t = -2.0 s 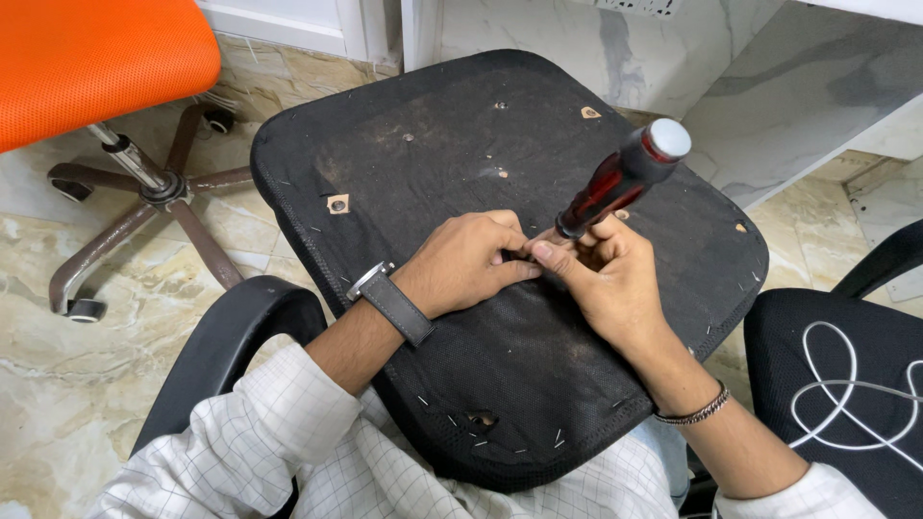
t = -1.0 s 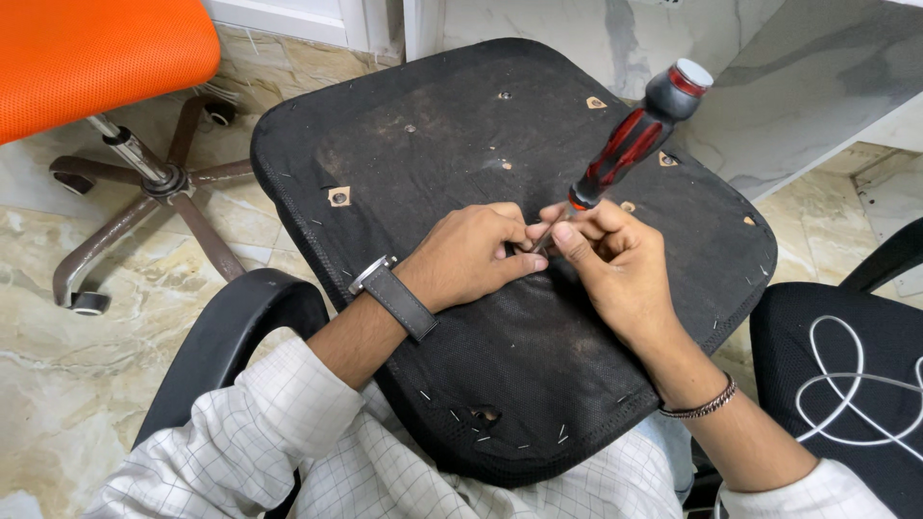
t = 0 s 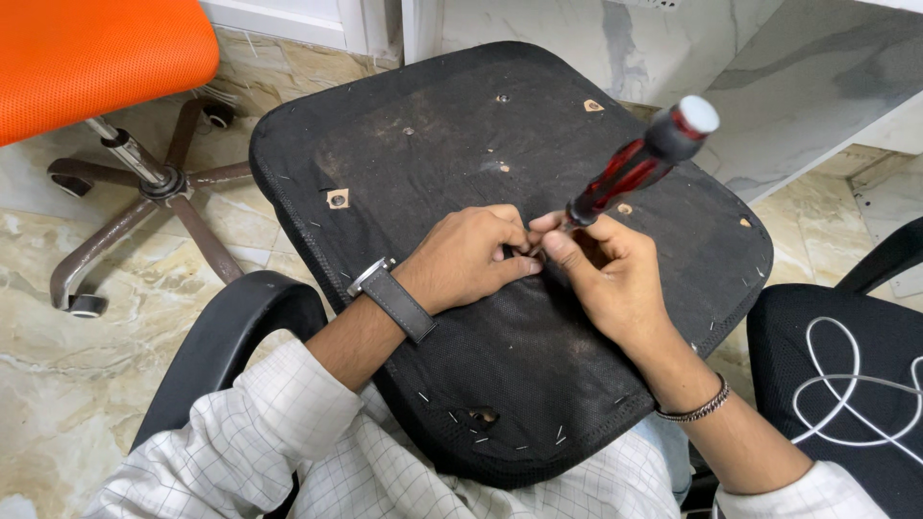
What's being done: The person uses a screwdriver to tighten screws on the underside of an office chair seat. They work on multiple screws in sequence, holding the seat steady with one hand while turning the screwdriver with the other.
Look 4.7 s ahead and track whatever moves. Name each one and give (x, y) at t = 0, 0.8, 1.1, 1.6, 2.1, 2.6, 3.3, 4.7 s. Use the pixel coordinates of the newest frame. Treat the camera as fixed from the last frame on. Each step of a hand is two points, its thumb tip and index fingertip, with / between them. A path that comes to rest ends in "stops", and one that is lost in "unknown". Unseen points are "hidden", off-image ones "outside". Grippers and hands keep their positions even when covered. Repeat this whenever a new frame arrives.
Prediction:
red and black screwdriver: (619, 179) (581, 192) (619, 179) (627, 173) (638, 181) (623, 174) (627, 189) (629, 189)

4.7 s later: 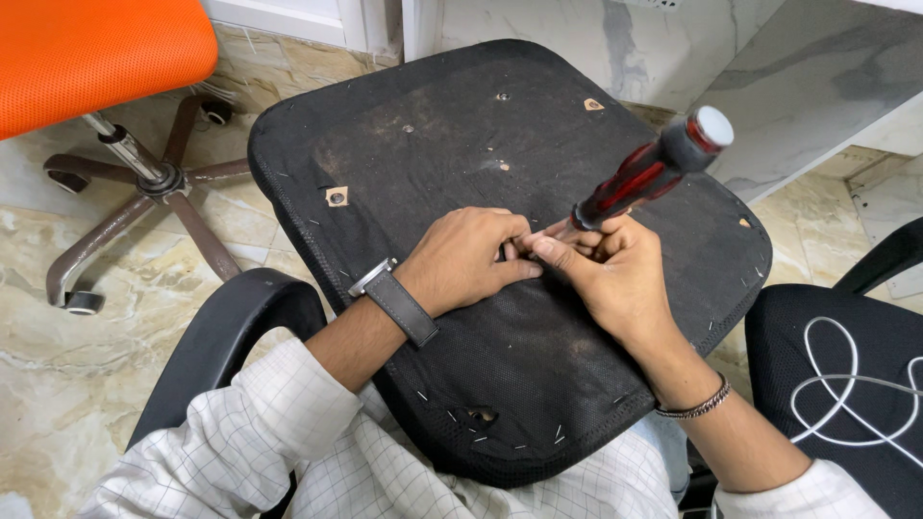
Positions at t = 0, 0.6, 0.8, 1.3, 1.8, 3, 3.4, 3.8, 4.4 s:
red and black screwdriver: (629, 186) (576, 190) (546, 213) (572, 182) (572, 190) (607, 164) (610, 205) (608, 180) (608, 169)
right hand: (542, 243)/(544, 236) (536, 247)/(539, 228) (529, 256)/(534, 230) (534, 250)/(546, 239) (532, 250)/(540, 232) (552, 233)/(542, 222) (541, 246)/(532, 247) (547, 240)/(542, 232) (548, 237)/(543, 224)

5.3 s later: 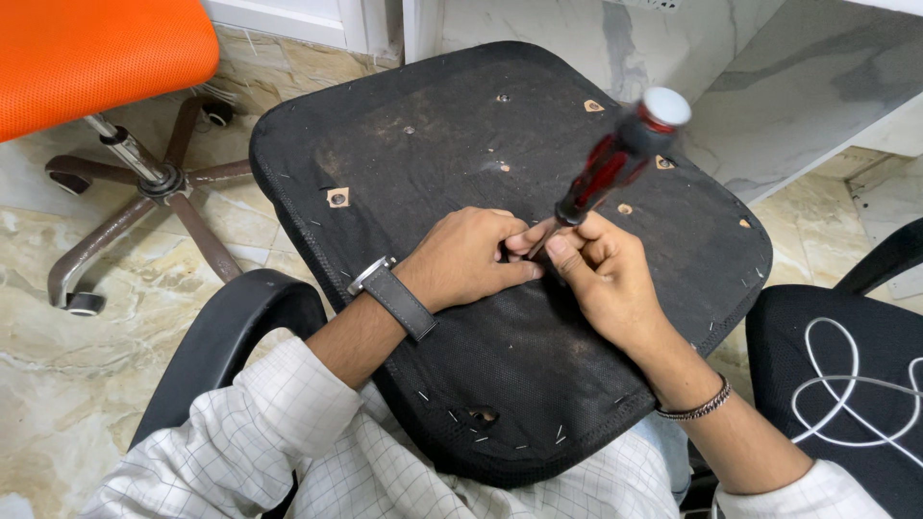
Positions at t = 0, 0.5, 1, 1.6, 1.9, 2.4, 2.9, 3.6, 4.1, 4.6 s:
red and black screwdriver: (600, 176) (489, 201) (555, 147) (578, 145) (623, 160) (647, 160) (662, 190) (626, 217) (628, 201) (638, 193)
left hand: (537, 275)/(512, 265) (534, 260)/(517, 256) (527, 269)/(534, 262) (535, 271)/(525, 261) (535, 274)/(522, 264) (535, 271)/(527, 263) (531, 267)/(518, 259) (527, 267)/(526, 255) (530, 268)/(520, 260) (532, 270)/(523, 262)
right hand: (552, 239)/(533, 231) (548, 234)/(534, 243) (583, 210)/(567, 240) (596, 202)/(582, 235) (603, 197)/(589, 236) (590, 209)/(564, 235) (577, 219)/(540, 234) (542, 241)/(540, 254) (538, 241)/(537, 235) (547, 233)/(533, 227)

